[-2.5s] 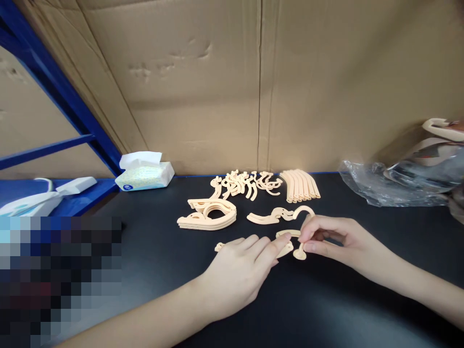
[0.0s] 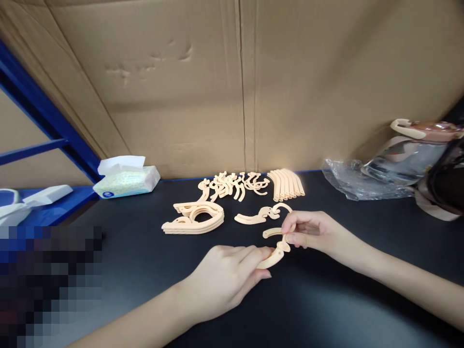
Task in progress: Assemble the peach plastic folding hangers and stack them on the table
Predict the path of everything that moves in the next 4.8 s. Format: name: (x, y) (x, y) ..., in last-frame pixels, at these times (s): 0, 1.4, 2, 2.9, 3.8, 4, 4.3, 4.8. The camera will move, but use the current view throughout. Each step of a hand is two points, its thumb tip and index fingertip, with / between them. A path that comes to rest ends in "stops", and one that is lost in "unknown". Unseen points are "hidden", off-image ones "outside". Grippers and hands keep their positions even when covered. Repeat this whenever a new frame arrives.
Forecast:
left hand: (267, 274)/(271, 261) (266, 265)/(261, 265) (262, 265)/(261, 265) (268, 271)/(267, 264) (267, 270)/(264, 264) (266, 268)/(264, 262) (265, 267)/(261, 265) (265, 266)/(262, 261)
right hand: (282, 236)/(286, 239) (282, 235)/(282, 240) (283, 232)/(285, 239) (286, 244)/(287, 249) (284, 241)/(285, 247) (285, 239)/(289, 247) (284, 236)/(285, 245) (283, 236)/(283, 244)

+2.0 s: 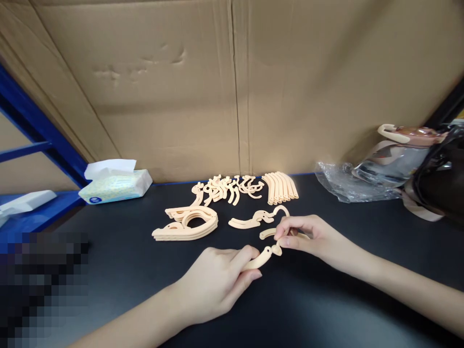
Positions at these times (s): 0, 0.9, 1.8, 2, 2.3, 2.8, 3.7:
right hand: (276, 238)/(278, 244) (279, 250)/(280, 255) (277, 247)/(278, 253) (277, 245)/(281, 253) (276, 242)/(278, 251) (276, 242)/(276, 250) (274, 247)/(275, 255)

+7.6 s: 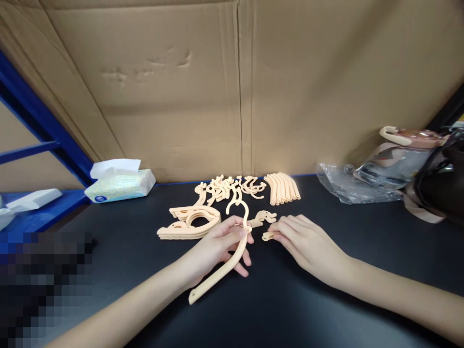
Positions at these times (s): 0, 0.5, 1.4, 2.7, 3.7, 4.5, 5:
peach plastic hanger hook: (245, 207) (257, 215) (255, 213) (259, 223) (269, 232) (276, 233) (277, 231)
peach plastic hanger arm: (221, 272) (228, 281) (222, 283) (223, 288) (234, 283) (228, 268) (227, 268)
peach plastic hanger arm: (290, 235) (293, 249) (290, 250) (292, 258) (293, 257) (291, 244) (286, 240)
left hand: (251, 228)/(250, 233) (264, 240)/(263, 243) (261, 235)/(261, 246) (266, 252)/(260, 254) (267, 255)/(264, 271) (264, 263)/(259, 270) (263, 259)/(255, 270)
right hand: (278, 233)/(273, 239) (284, 248)/(278, 256) (272, 257)/(268, 251) (274, 267)/(274, 259) (275, 270)/(280, 266) (272, 266)/(285, 253) (271, 267)/(281, 246)

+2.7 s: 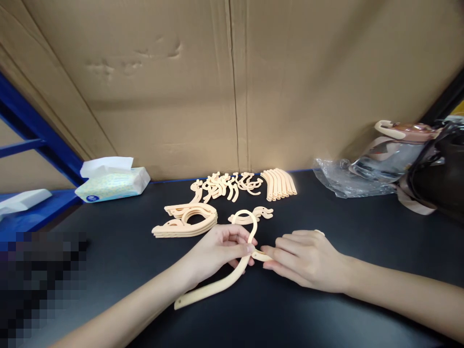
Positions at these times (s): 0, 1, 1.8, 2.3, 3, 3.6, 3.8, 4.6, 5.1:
peach plastic hanger hook: (254, 219) (264, 228) (271, 229) (272, 227) (275, 226) (268, 229) (266, 233) (269, 236) (272, 233)
peach plastic hanger arm: (218, 285) (229, 280) (223, 265) (222, 265) (247, 262) (265, 266) (272, 264) (276, 258) (278, 252)
peach plastic hanger arm: (287, 253) (288, 253) (286, 240) (281, 235) (278, 219) (273, 225) stops
left hand: (261, 248)/(256, 250) (262, 251)/(259, 267) (259, 259)/(254, 266) (259, 255)/(250, 266) (266, 271)/(253, 260) (261, 268)/(256, 265) (260, 265)/(255, 262) (260, 266)/(254, 263) (254, 258)/(256, 257)
right hand: (269, 263)/(269, 254) (269, 266)/(275, 262) (267, 262)/(280, 248) (266, 263)/(276, 242) (273, 232)/(280, 235) (284, 233)/(272, 225) (283, 233)/(271, 228) (282, 230)/(274, 232) (284, 227)/(271, 226)

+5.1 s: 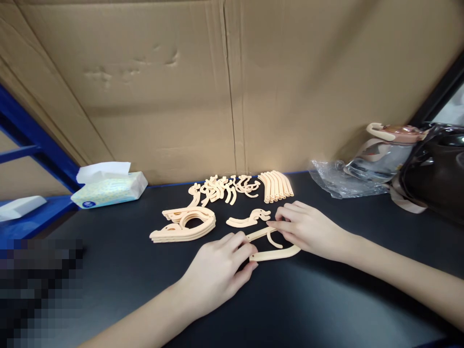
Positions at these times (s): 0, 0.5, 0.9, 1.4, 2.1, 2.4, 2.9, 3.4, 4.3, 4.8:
peach plastic hanger hook: (270, 235) (271, 234) (270, 233) (275, 219) (277, 206) (276, 206) (276, 204) (279, 214) (273, 217) (272, 219)
peach plastic hanger arm: (276, 254) (277, 253) (278, 256) (282, 246) (286, 226) (286, 227) (285, 228) (284, 237) (283, 249) (282, 253)
peach plastic hanger arm: (268, 230) (270, 229) (273, 226) (282, 211) (284, 197) (283, 196) (283, 194) (288, 209) (280, 208) (278, 210)
notched peach hanger end piece: (249, 221) (249, 221) (249, 221) (242, 228) (239, 237) (243, 247) (248, 252) (240, 251) (239, 258) (243, 260)
left hand: (252, 261)/(255, 259) (244, 246)/(252, 237) (229, 224)/(232, 224) (235, 228)/(234, 230) (247, 250)/(244, 248) (245, 254)/(250, 246) (241, 254)/(252, 239) (236, 256)/(239, 259) (259, 265)/(245, 262) (257, 264)/(245, 265)
right hand: (282, 229)/(269, 228) (280, 235)/(275, 233) (277, 261)/(280, 264) (283, 252)/(276, 254) (279, 232)/(276, 235) (279, 232)/(274, 232) (280, 235)/(270, 231) (277, 244)/(265, 238) (273, 257)/(265, 251) (272, 260)/(261, 252)

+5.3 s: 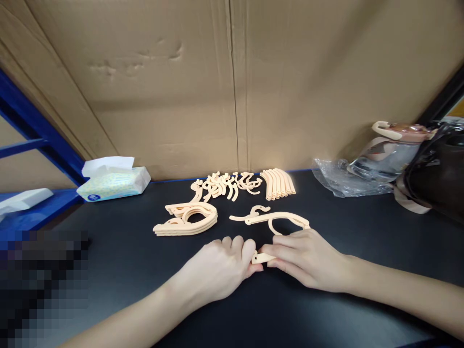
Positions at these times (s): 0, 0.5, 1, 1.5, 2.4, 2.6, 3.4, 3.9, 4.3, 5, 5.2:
peach plastic hanger hook: (270, 223) (272, 218) (272, 218) (272, 219) (267, 216) (265, 223) (266, 207) (264, 209) (262, 211) (260, 219) (259, 221)
peach plastic hanger arm: (282, 253) (282, 251) (282, 251) (283, 249) (279, 249) (277, 256) (279, 253) (272, 262) (276, 259) (269, 248) (270, 247)
peach plastic hanger arm: (278, 215) (278, 208) (278, 209) (278, 211) (272, 206) (269, 214) (272, 199) (270, 202) (268, 204) (265, 213) (265, 213)
notched peach hanger end piece: (246, 260) (246, 258) (246, 258) (246, 258) hidden hidden (260, 240) (264, 245) (259, 242) (252, 237) (251, 235)
left hand: (256, 264)/(240, 262) (257, 262)/(245, 261) (256, 263)/(244, 264) (256, 261)/(244, 260) (257, 263)/(242, 267) (257, 275)/(242, 275) (242, 258)/(262, 262) (260, 283)/(264, 271) (254, 280)/(275, 275) (248, 248)/(255, 245) (246, 243)/(249, 243)
right hand: (273, 260)/(269, 260) (274, 257)/(262, 251) (273, 257)/(262, 251) (273, 257)/(264, 252) (282, 220)/(283, 224) (276, 227)/(270, 225) (278, 214)/(270, 211) (278, 217)/(267, 211) (274, 222)/(266, 214) (274, 226)/(262, 221) (274, 228)/(262, 223)

